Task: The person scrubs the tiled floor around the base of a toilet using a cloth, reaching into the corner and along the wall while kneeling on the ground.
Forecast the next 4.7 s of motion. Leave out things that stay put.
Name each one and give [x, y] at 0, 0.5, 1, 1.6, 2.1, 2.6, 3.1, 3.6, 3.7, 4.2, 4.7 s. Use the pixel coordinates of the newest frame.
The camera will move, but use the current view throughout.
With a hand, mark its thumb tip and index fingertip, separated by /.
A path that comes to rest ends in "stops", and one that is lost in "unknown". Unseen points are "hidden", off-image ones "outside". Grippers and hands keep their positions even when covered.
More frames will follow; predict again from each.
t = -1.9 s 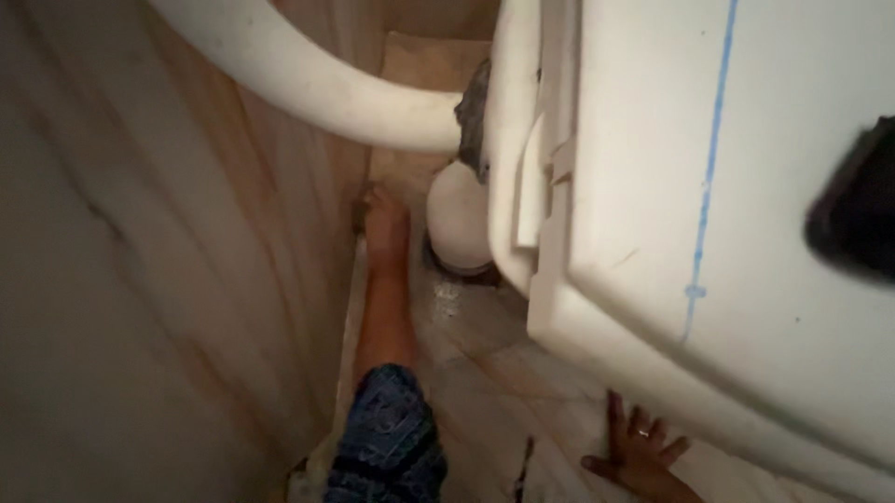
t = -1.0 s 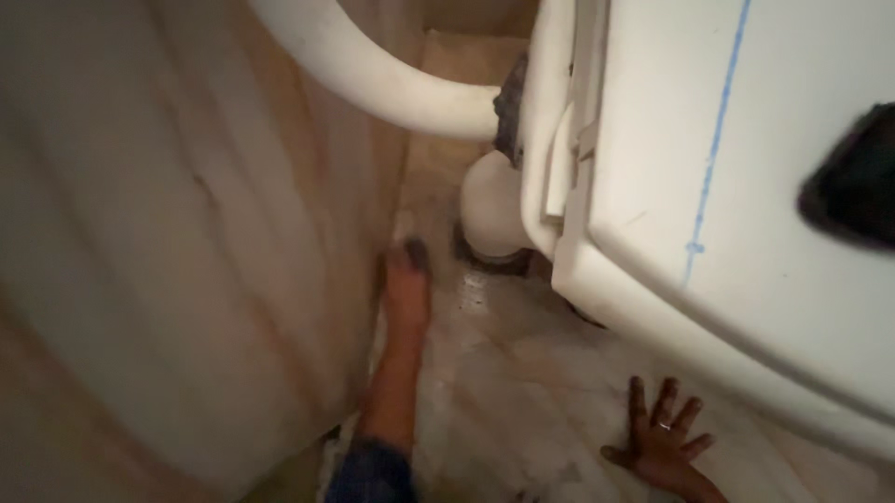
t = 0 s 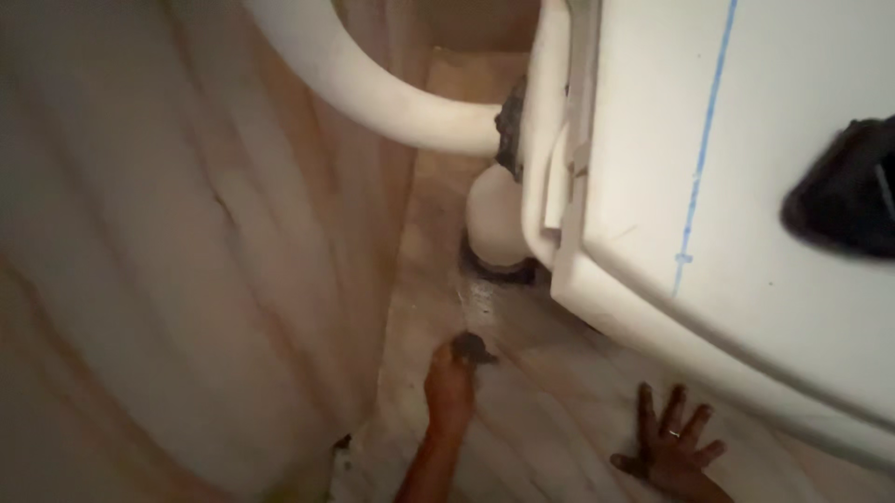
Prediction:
small dark gray scrubbing cloth: [471, 348] [447, 255] [451, 225] [438, 242] [406, 343] [406, 239] [396, 252] [406, 343] [412, 315] [443, 252] [434, 209]
left hand: [464, 348]/[454, 331] [455, 263]/[459, 264] [439, 211]/[448, 219] [432, 253]/[432, 242] [416, 360]/[412, 341] [421, 248]/[417, 235] [414, 255]/[411, 252] [410, 354]/[414, 345] [418, 322]/[417, 311] [442, 257]/[450, 255] [431, 213]/[435, 215]

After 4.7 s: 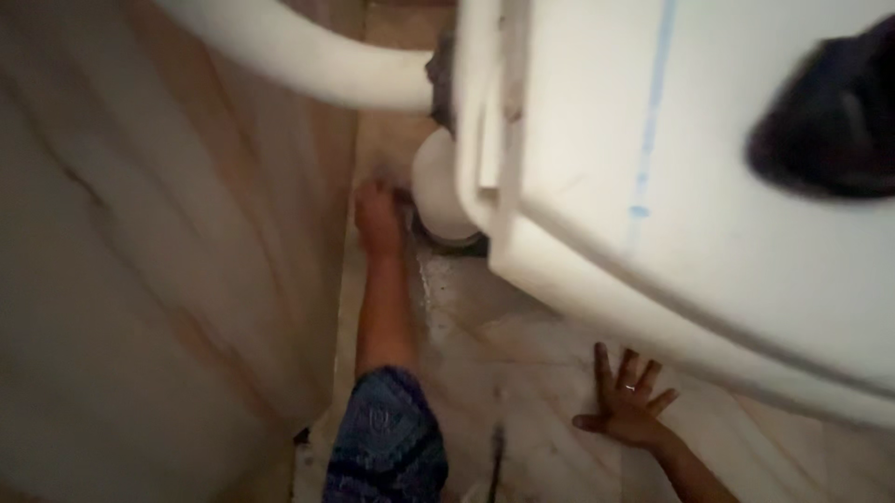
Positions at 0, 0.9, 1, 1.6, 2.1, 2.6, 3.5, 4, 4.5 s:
small dark gray scrubbing cloth: [394, 196] [377, 272] [402, 277] [416, 319] [398, 339] [564, 384] [547, 384] [639, 385] [604, 365]
left hand: [391, 200]/[396, 201] [397, 287]/[382, 274] [420, 284]/[406, 273] [430, 324]/[424, 313] [409, 362]/[403, 348] [559, 407]/[558, 385] [479, 412]/[489, 388] [498, 477]/[459, 398] [498, 478]/[460, 401]
right hand: [572, 423]/[602, 350] [571, 418]/[603, 343] [571, 420]/[602, 346] [574, 421]/[605, 350] [605, 444]/[647, 390] [617, 455]/[646, 399] [555, 414]/[568, 378] [634, 401]/[630, 399] [569, 390]/[591, 367]

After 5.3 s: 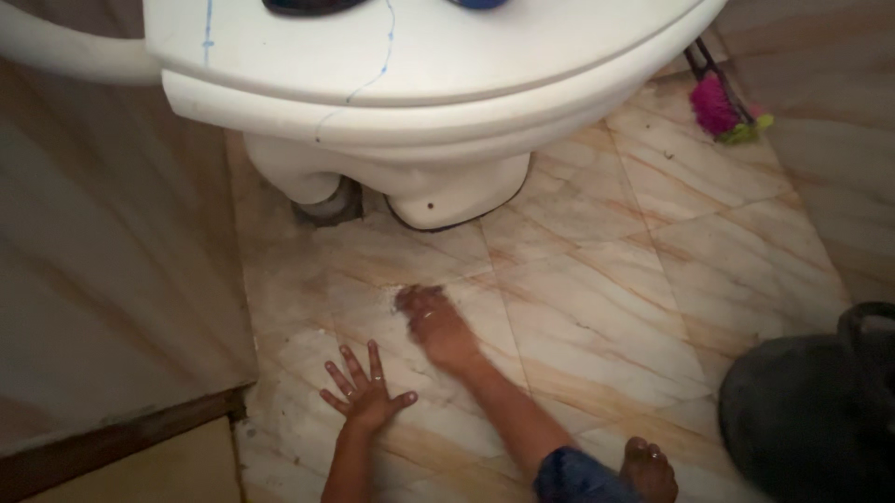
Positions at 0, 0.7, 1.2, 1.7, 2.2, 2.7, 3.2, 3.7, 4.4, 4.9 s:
small dark gray scrubbing cloth: [414, 298] [481, 289] [468, 283] [638, 227] [562, 214] [400, 251] [574, 187] [441, 248] [387, 271] [412, 287]
right hand: [417, 329]/[406, 304] [476, 311]/[473, 289] [463, 310]/[465, 282] [614, 232]/[637, 209] [547, 229]/[555, 200] [398, 264]/[401, 236] [550, 207]/[561, 177] [436, 272]/[437, 262] [393, 292]/[387, 274] [408, 316]/[408, 290]

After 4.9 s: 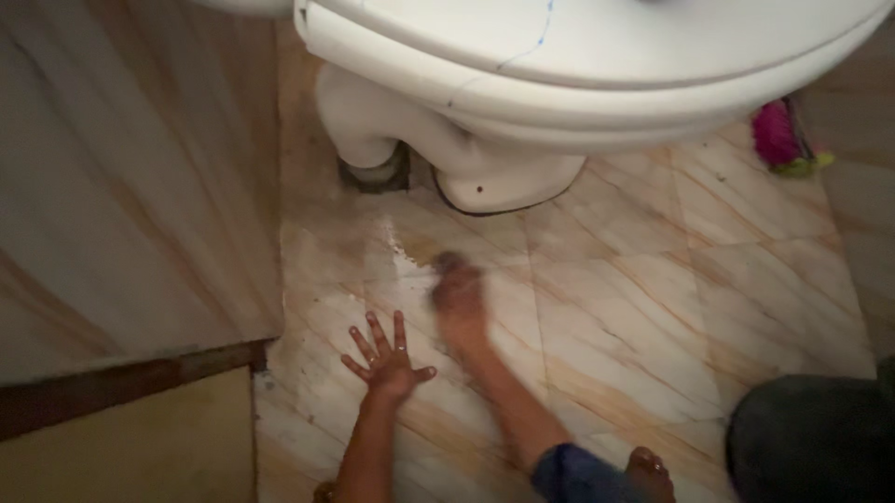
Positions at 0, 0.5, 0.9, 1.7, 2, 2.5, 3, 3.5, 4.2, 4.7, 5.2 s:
small dark gray scrubbing cloth: [449, 268] [615, 284] [436, 291] [410, 202] [359, 237] [351, 203] [336, 200] [290, 222] [291, 317] [292, 325] [301, 307]
left hand: [438, 372]/[394, 313] [438, 372]/[389, 312] [438, 373]/[388, 312] [440, 373]/[391, 313] [438, 371]/[391, 311] [438, 373]/[392, 312] [438, 371]/[392, 312] [436, 359]/[402, 313] [431, 366]/[399, 315] [435, 347]/[407, 309] [431, 360]/[399, 307]
right hand: [441, 297]/[444, 271] [591, 293]/[616, 267] [439, 320]/[439, 290] [398, 228]/[403, 204] [381, 257]/[357, 237] [368, 222]/[351, 206] [352, 232]/[334, 210] [302, 243]/[288, 231] [320, 331]/[299, 321] [319, 331]/[292, 324] [301, 339]/[303, 316]

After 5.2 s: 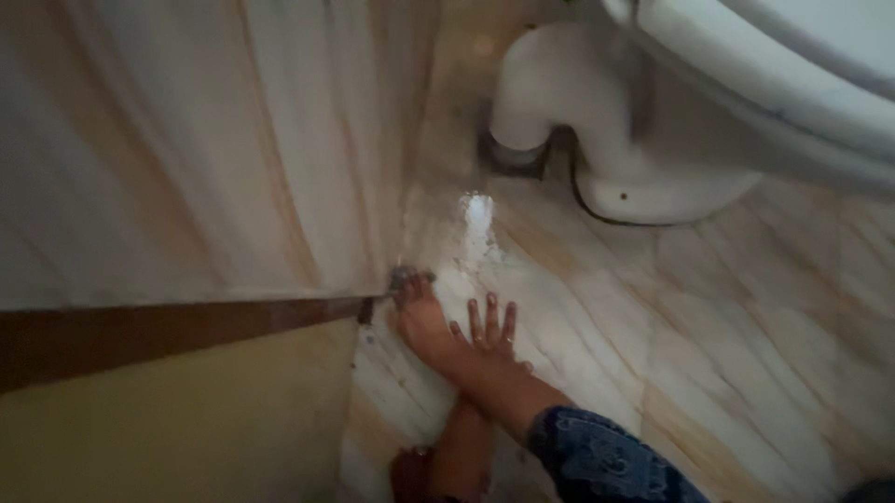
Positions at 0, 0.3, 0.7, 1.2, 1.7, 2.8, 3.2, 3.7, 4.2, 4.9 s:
small dark gray scrubbing cloth: [407, 282] [414, 297] [438, 295] [386, 339] [398, 312] [396, 318] [389, 321] [411, 336] [387, 368] [414, 335]
left hand: [532, 365]/[511, 305] [537, 369]/[515, 306] [525, 337]/[510, 292] [407, 347]/[391, 331] [415, 332]/[409, 320] [412, 340]/[402, 331] [405, 336]/[396, 329] [422, 347]/[414, 335] [431, 376]/[414, 356] [466, 358]/[430, 331]
right hand: [397, 313]/[401, 291] [430, 296]/[420, 283] [598, 357]/[627, 306] [602, 363]/[628, 298] [602, 364]/[626, 297] [606, 365]/[625, 295] [605, 364]/[626, 294] [602, 362]/[623, 291] stops

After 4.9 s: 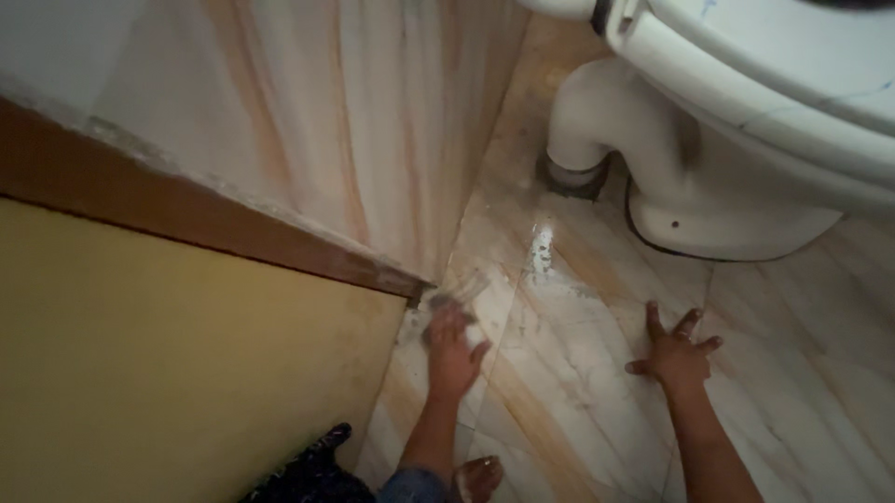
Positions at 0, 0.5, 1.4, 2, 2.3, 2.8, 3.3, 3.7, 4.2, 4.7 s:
small dark gray scrubbing cloth: [445, 310] [438, 306] [473, 233] [475, 199] [616, 235] [509, 163] [520, 147] [487, 249] [494, 167] [502, 121]
left hand: [489, 342]/[460, 312] [474, 336]/[443, 306] [511, 263]/[487, 237] [521, 234]/[493, 202] [634, 291]/[634, 239] [540, 208]/[527, 176] [548, 180]/[534, 149] [520, 283]/[499, 246] [508, 205]/[510, 171] [521, 165]/[512, 137]

